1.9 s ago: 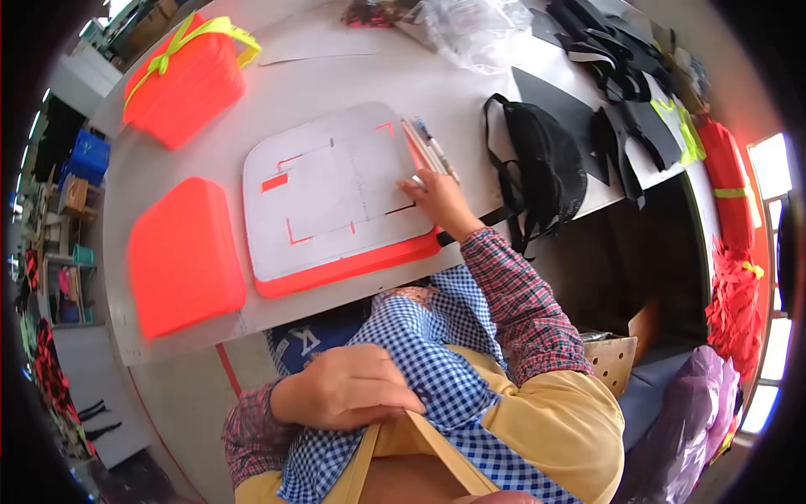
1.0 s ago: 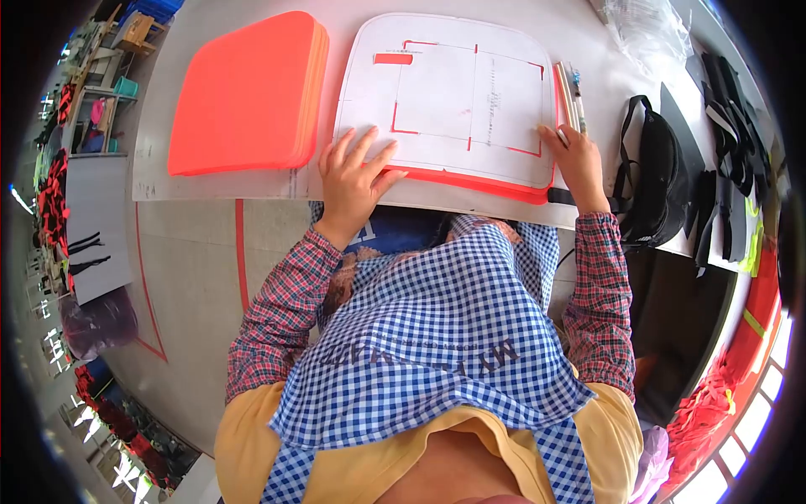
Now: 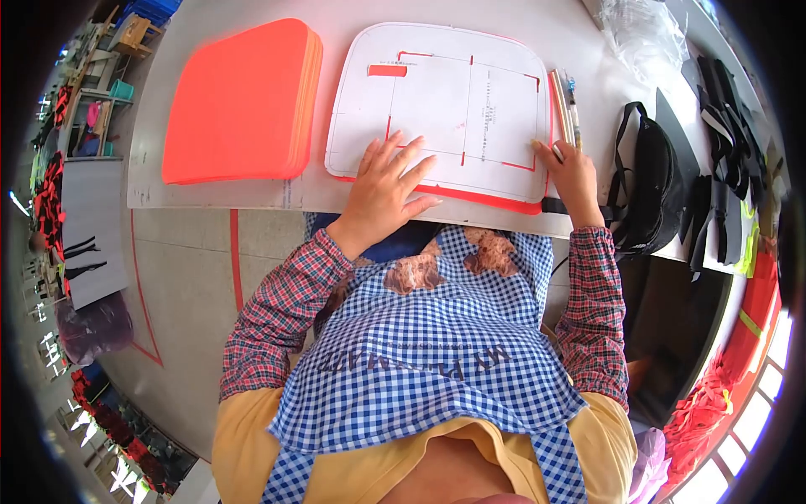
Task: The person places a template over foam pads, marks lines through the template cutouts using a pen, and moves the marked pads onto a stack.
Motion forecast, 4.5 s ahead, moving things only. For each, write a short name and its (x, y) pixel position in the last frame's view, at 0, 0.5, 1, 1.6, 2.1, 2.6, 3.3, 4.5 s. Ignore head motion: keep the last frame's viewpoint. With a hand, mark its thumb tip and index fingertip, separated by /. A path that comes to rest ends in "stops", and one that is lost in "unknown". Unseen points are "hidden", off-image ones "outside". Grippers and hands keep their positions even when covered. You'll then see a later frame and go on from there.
left hand: (434, 197)/(432, 161) (431, 191)/(432, 159) (433, 192)/(429, 151) (424, 183)/(419, 142) (330, 162)/(321, 140) (327, 162)/(317, 133) (422, 187)/(423, 159) (442, 193)/(437, 152)
right hand: (536, 146)/(554, 162) (536, 146)/(554, 164) (535, 148)/(554, 165) (535, 142)/(553, 160) (550, 135)/(561, 152) (545, 140)/(557, 151) (534, 145)/(553, 158) (536, 152)/(556, 163)

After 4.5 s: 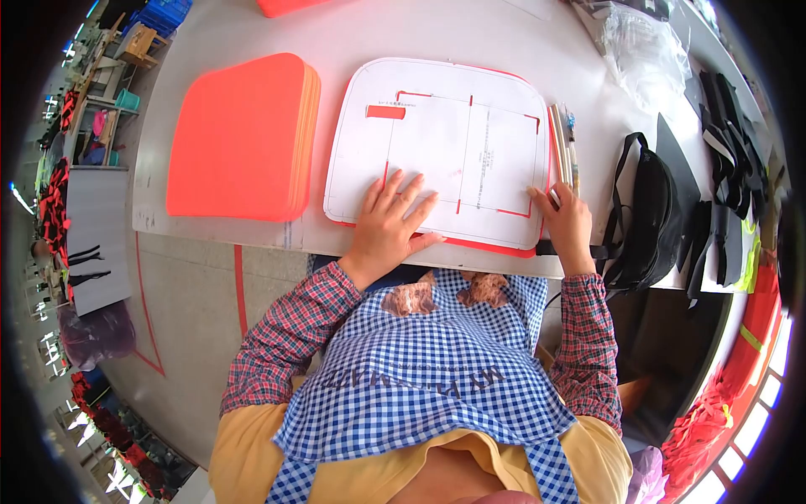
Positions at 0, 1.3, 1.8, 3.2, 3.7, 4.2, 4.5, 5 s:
thin white marking pen: (554, 199) (577, 210) (559, 214) (487, 199) (558, 115) (558, 114) (556, 113) (495, 89)
right hand: (533, 192)/(553, 201) (579, 191)/(564, 206) (543, 203)/(543, 210) (466, 197)/(475, 203) (553, 103)/(552, 117) (552, 103)/(554, 115) (551, 98)/(546, 112) (479, 82)/(489, 95)

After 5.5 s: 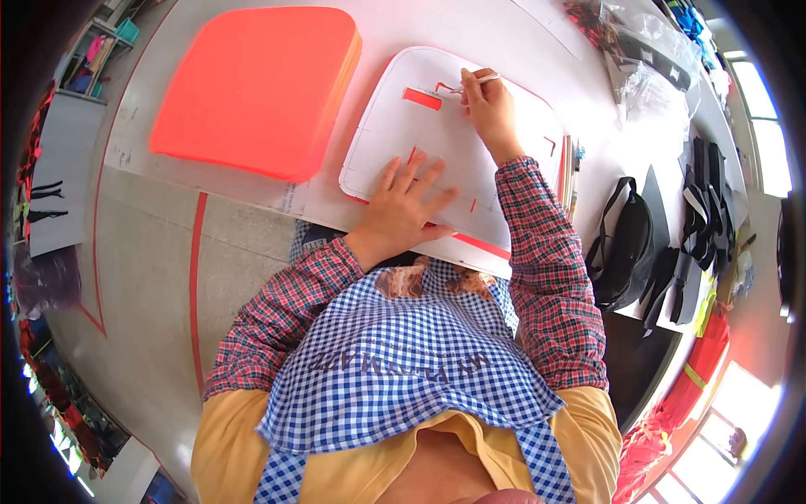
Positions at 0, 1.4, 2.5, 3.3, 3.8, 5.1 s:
white template with cutouts: (451, 145) (446, 147) (444, 144) (446, 147) (445, 146) (568, 133)
thin white marking pen: (479, 81) (468, 87) (426, 78) (434, 153) (429, 161) (655, 234)
left hand: (449, 230)/(453, 191) (424, 180)/(405, 132) (391, 163)/(394, 122) (395, 160)/(395, 123) (393, 160)/(395, 122) (429, 225)/(432, 196)
right hand: (464, 71)/(464, 86) (455, 79)/(460, 92) (407, 74)/(417, 80) (415, 148)/(423, 155) (410, 159)/(419, 164) (644, 205)/(634, 214)

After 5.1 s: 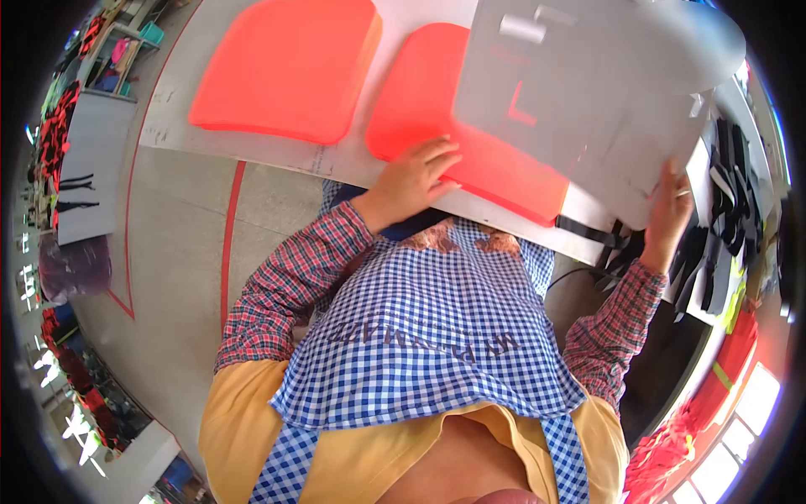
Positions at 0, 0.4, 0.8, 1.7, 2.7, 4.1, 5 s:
white template with cutouts: (586, 94) (646, 111) (650, 117) (661, 118) (487, 103) (477, 103) (477, 103)
thin white marking pen: (681, 193) (713, 222) (711, 226) (712, 235) (585, 154) (590, 164) (582, 165)
orange foam pad: (447, 116) (482, 118) (485, 118) (490, 108) (264, 61) (280, 63) (277, 59)
left hand: (455, 186)/(457, 158) (451, 180)/(454, 160) (451, 178)/(453, 157) (433, 129)/(389, 75) (205, 86)/(198, 78) (223, 89)/(192, 84) (336, 84)/(335, 72)
right hand: (668, 163)/(658, 173) (712, 187)/(698, 184) (710, 193)/(702, 182) (716, 200)/(701, 198) (574, 138)/(574, 151) (577, 151)/(588, 159) (565, 155)/(581, 158)

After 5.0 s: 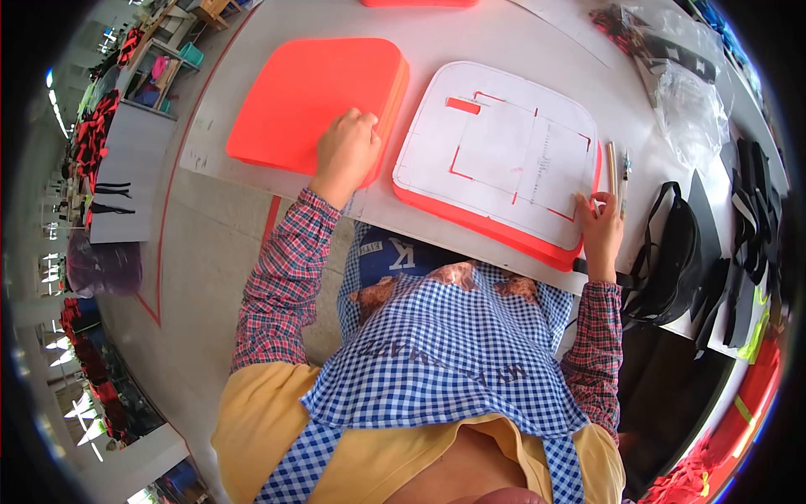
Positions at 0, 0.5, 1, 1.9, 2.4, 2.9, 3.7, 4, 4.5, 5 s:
left hand: (370, 133)/(370, 121) (382, 131)/(381, 116) (455, 217)/(451, 174) (487, 233)/(490, 190) (412, 261)/(416, 252) (330, 339)/(330, 336) (365, 251)/(358, 252) (480, 236)/(487, 205) stops

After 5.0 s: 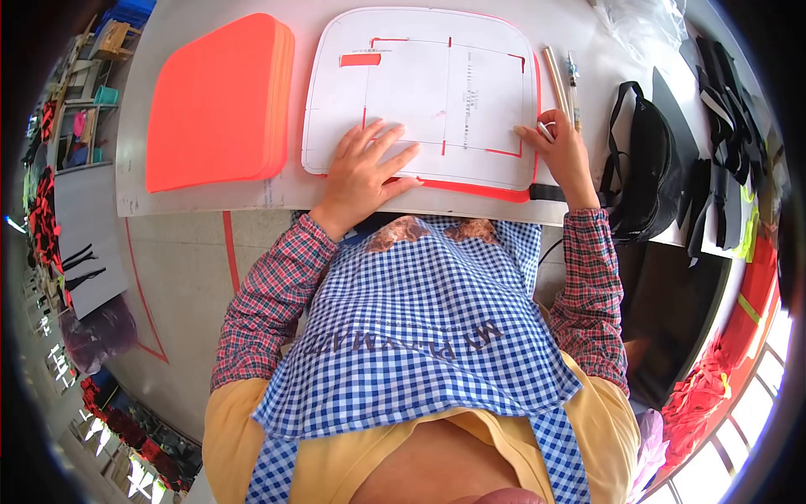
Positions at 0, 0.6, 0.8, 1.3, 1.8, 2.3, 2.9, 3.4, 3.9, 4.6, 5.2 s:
thin white marking pen: (545, 131) (544, 135) (544, 136) (575, 140) (565, 165) (547, 155) (540, 157) (473, 138) (480, 132) (536, 56) (484, 38)
right hand: (519, 129)/(543, 126) (517, 132)/(543, 128) (518, 133)/(542, 129) (563, 115)/(556, 132) (569, 138)/(549, 161) (533, 143)/(532, 153) (524, 147)/(525, 157) (454, 134)/(459, 141) (462, 127)/(463, 141) (533, 41)/(533, 56) (476, 25)/(472, 41)

